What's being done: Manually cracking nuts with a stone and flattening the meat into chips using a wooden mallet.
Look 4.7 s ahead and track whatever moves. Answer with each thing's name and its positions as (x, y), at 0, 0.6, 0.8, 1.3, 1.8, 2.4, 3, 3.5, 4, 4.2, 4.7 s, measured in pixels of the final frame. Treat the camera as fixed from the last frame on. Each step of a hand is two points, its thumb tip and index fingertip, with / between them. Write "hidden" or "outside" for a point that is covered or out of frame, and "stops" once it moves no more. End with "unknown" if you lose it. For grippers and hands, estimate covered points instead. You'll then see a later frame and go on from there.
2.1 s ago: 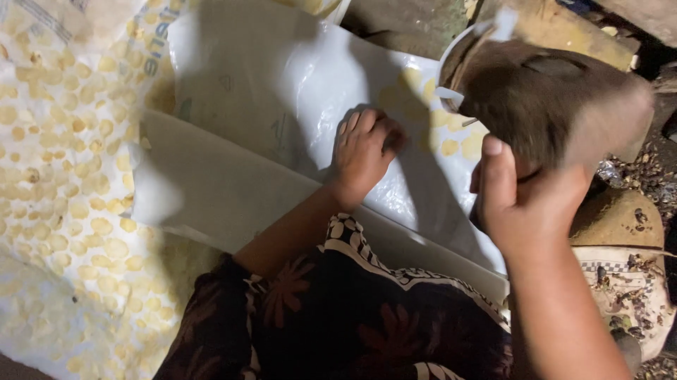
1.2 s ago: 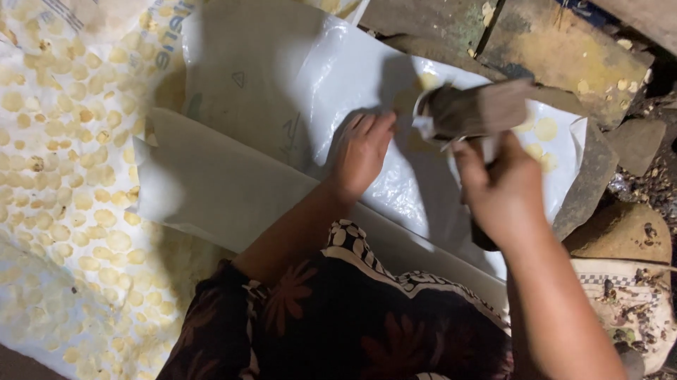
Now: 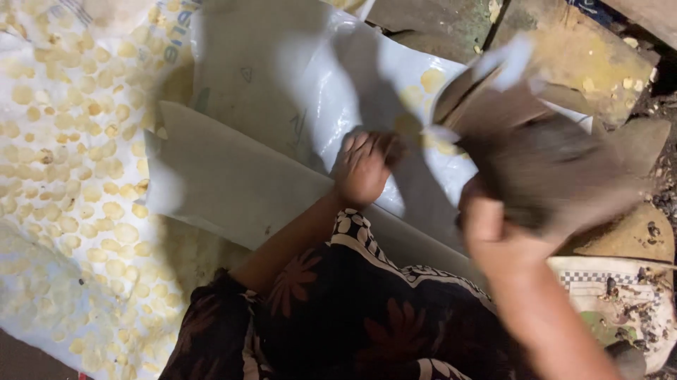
wooden-handled mallet: (524, 169) (416, 160) (437, 136) (392, 126) (439, 168) (588, 254) stops
round grey cracking stone: (625, 361) (625, 361) (625, 361) (625, 361) (625, 361) (621, 366) (618, 370) (577, 350) stops
left hand: (389, 157)/(392, 132) (366, 151)/(367, 143) (379, 140)/(375, 133) (345, 128)/(352, 124) (366, 144)/(357, 110) (409, 153)/(420, 101) (572, 352)/(557, 335) (608, 288)/(603, 281) (615, 328)/(585, 309) (597, 308)/(581, 304) (600, 295)/(572, 288)
right hand: (478, 184)/(476, 180) (408, 178)/(432, 172) (432, 164)/(450, 164) (389, 154)/(410, 150) (428, 183)/(441, 177) (587, 283)/(595, 246) (589, 378)/(624, 360) outside outside outside outside

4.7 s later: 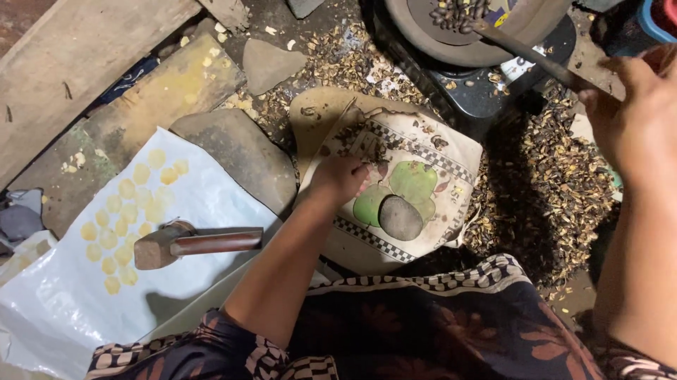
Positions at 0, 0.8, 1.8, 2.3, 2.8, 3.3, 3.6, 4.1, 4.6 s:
wooden-handled mallet: (188, 245) (188, 245) (148, 173) (155, 175) (159, 171) stops
long-handled spatula: (534, 57) (527, 54) (527, 54) (527, 54) (527, 54) (502, 61) (506, 64) (413, 31) (413, 31)
left hand: (367, 168)/(362, 183) (311, 147)/(327, 138) (187, 189)/(184, 183) (215, 265)/(191, 232) (193, 261)/(196, 239) (365, 187)/(372, 189) (359, 166)/(363, 169) (347, 169)/(350, 164) (350, 172)/(353, 170)
right hand: (590, 92)/(595, 82) (352, 186)/(354, 167) (198, 179)/(210, 171) (204, 183)/(227, 163) (362, 134)/(371, 120) (569, 93)/(560, 99) (565, 98)/(558, 93) outside outside

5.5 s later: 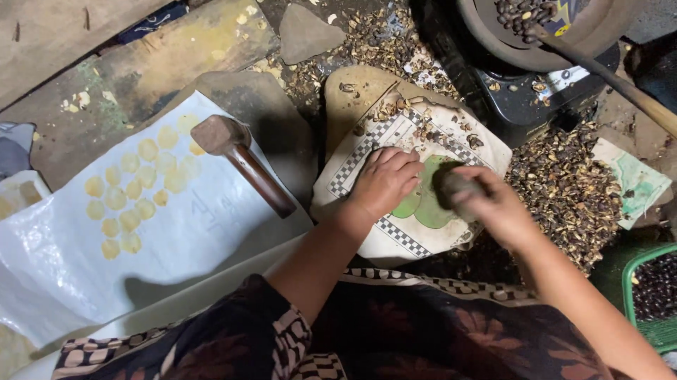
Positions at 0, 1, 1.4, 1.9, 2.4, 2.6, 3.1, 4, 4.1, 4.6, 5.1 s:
round grey cracking stone: (458, 188) (444, 163) (422, 167) (433, 167) (432, 161) (434, 150) (419, 163) (410, 165) (422, 157) (428, 159) (420, 152)
handful of nuts: hidden hidden hidden hidden hidden (403, 156) hidden hidden hidden (404, 170) (396, 161)
left hand: (418, 179)/(421, 168) (408, 169)/(407, 162) (402, 168)/(409, 151) (404, 168)/(407, 156) (399, 163)/(404, 150) (400, 161)/(403, 149) (403, 172)/(404, 153) (392, 161)/(398, 148) (392, 162)/(397, 149) (403, 170)/(400, 156) (391, 165)/(391, 153)
right hand: (447, 203)/(451, 171) (437, 176)/(452, 154) (423, 180)/(429, 151) (432, 182)/(439, 155) (428, 177)/(435, 145) (432, 166)/(441, 140) (423, 176)/(427, 148) (412, 177)/(414, 148) (422, 168)/(429, 139) (425, 180)/(431, 151) (421, 169)/(429, 145)

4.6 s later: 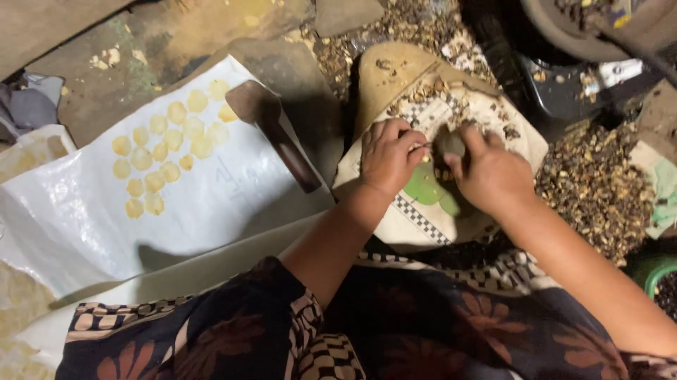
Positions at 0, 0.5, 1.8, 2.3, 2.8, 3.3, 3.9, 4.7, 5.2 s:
round grey cracking stone: (452, 146) (443, 139) (437, 132) (430, 140) (475, 137) (492, 148) stops
handful of nuts: (424, 157) (416, 148) (438, 171) stops
left hand: (423, 157)/(420, 143) (411, 151)/(412, 139) (407, 155)/(408, 144) (413, 162)/(407, 144) (412, 151)/(413, 139) (429, 165)/(428, 164) (424, 138)/(418, 150) (428, 166)/(429, 163) (420, 157)/(416, 154)
right hand: (446, 168)/(455, 138) (442, 157)/(451, 132) (440, 152)/(447, 118) (429, 161)/(428, 140) (475, 173)/(474, 145) (458, 186)/(468, 176) (460, 180)/(464, 175) (449, 192)/(454, 185) (457, 191)/(458, 183)

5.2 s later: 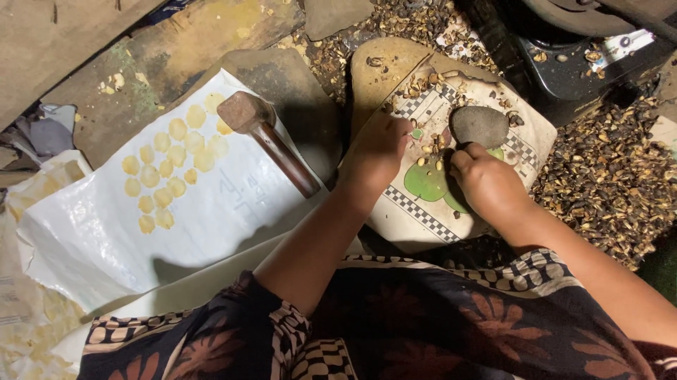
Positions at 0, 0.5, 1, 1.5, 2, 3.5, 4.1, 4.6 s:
wooden-handled mallet: (263, 135) (263, 135) (263, 135) (263, 135) (263, 135) (226, 159) (211, 146) (207, 142)
handful of nuts: (429, 156) (428, 152) (400, 147) (450, 156) hidden hidden hidden hidden
left hand: (409, 141)/(405, 139) (416, 148)/(422, 141) (406, 127)/(414, 132) (449, 123)/(459, 125) (421, 118)/(438, 121) (225, 172)/(224, 165) (220, 179)/(216, 175) (211, 188)/(212, 182)
right hand: (455, 173)/(455, 165) (444, 169)/(445, 158) (431, 159)/(441, 146) (434, 147)/(442, 142) (450, 147)/(444, 149) (265, 166)/(288, 144) (254, 152)/(280, 133) (251, 156)/(275, 133)

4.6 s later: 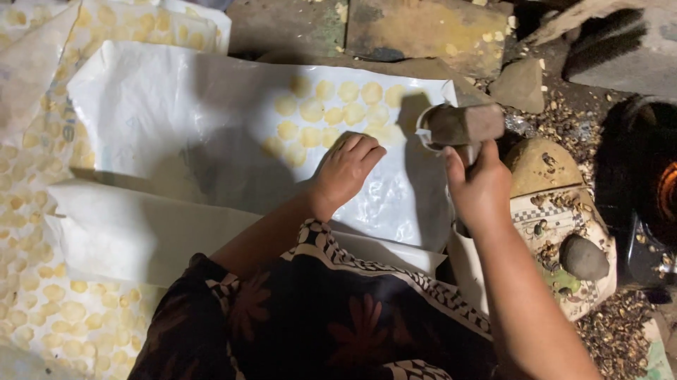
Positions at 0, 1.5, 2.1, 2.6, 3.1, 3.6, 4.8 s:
wooden-handled mallet: (463, 137) (422, 163) (405, 155) (405, 141) (384, 143) (382, 144) (348, 160)
left hand: (378, 155)/(381, 151) (369, 156)/(366, 153) (354, 163)/(353, 148) (350, 149)/(349, 126) (344, 161)/(335, 141) (337, 155)/(340, 139) (288, 114)/(264, 80)
right hand: (439, 157)/(467, 153) (410, 176)/(436, 177) (394, 173)/(420, 168) (397, 160)/(422, 161) (375, 165)/(400, 161) (372, 164)/(399, 154) (358, 178)/(376, 160)

